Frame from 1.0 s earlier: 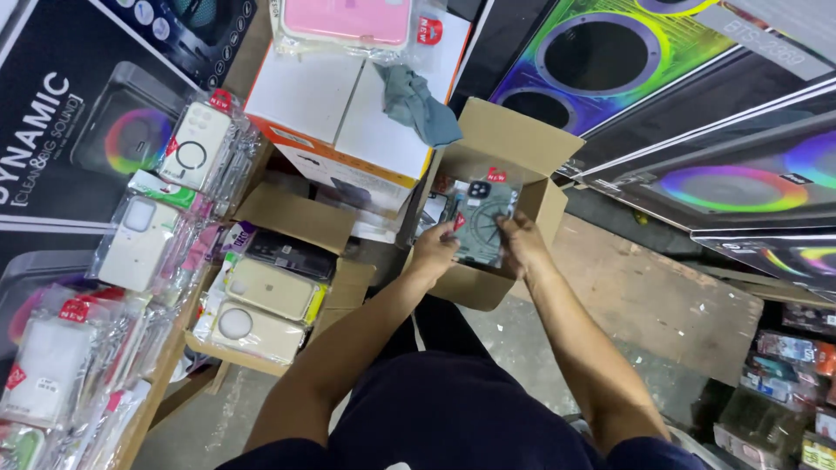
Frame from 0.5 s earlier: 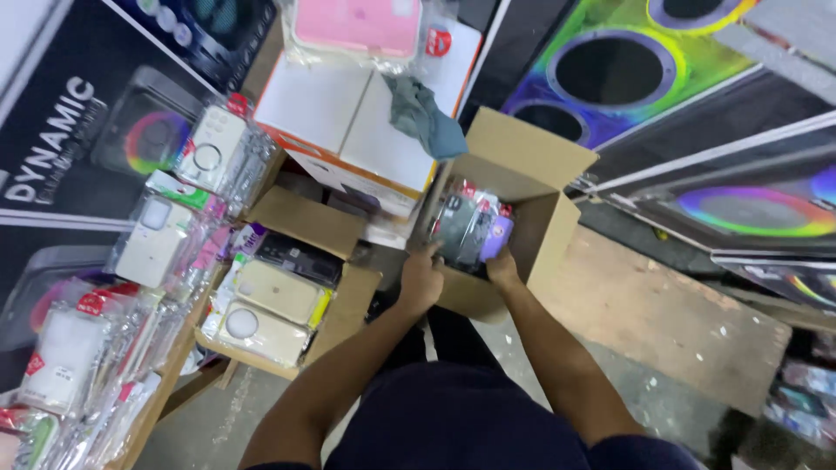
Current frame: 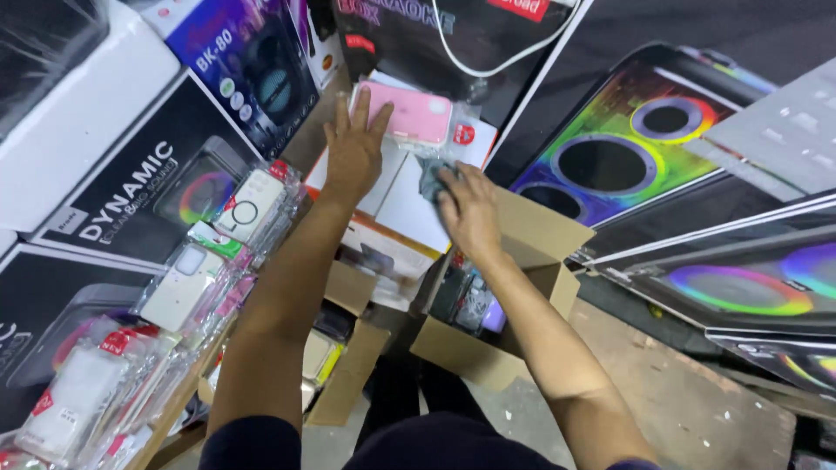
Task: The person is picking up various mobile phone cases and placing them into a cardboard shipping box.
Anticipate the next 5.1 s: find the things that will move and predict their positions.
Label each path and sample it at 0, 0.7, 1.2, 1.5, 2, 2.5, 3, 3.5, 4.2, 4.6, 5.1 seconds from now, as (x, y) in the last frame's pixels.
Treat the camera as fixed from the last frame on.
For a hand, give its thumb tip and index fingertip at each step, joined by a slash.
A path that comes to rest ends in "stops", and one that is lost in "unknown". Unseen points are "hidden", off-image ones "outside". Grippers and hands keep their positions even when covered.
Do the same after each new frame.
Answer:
pink phone case: (405, 114) (417, 128) (438, 201) (416, 204) (418, 206) (429, 205) (406, 222) (359, 213) (503, 284) (480, 273) (450, 283)
grey-blue cleaning cloth: (435, 179) (452, 186) (388, 195) (448, 169) (461, 187) (505, 184) (430, 190) (429, 193) (435, 190) stops
left hand: (373, 145)/(388, 107) (399, 154)/(403, 141) (403, 241)/(400, 227) (401, 239)/(406, 224) (401, 235)/(407, 220) (396, 225)/(405, 207) (392, 220)/(390, 208) (338, 234)/(330, 221) (483, 298)/(475, 282) (459, 299)/(459, 281) (396, 173)/(394, 137)
right hand: (445, 198)/(443, 175) (462, 202)/(445, 188) (402, 213)/(384, 194) (441, 204)/(437, 175) (455, 215)/(457, 182) (505, 214)/(500, 188) (433, 229)/(424, 199) (441, 209)/(425, 197) (520, 285)/(520, 279) (488, 287)/(498, 279) (463, 216)/(459, 195)

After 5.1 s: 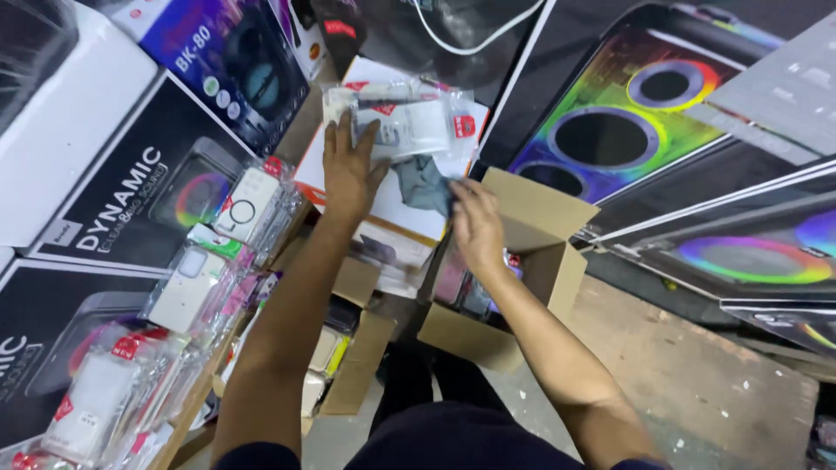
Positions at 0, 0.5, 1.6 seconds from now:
grey-blue cleaning cloth: (425, 184) (469, 170) (456, 155)
clear packaged phone case with white and blue insert: (415, 129) (424, 142) (424, 191)
left hand: (384, 164)/(379, 127) (404, 192)/(378, 124) (423, 233)/(407, 197)
right hand: (457, 206)/(451, 185) (477, 186)/(472, 166) (470, 175)/(457, 153)

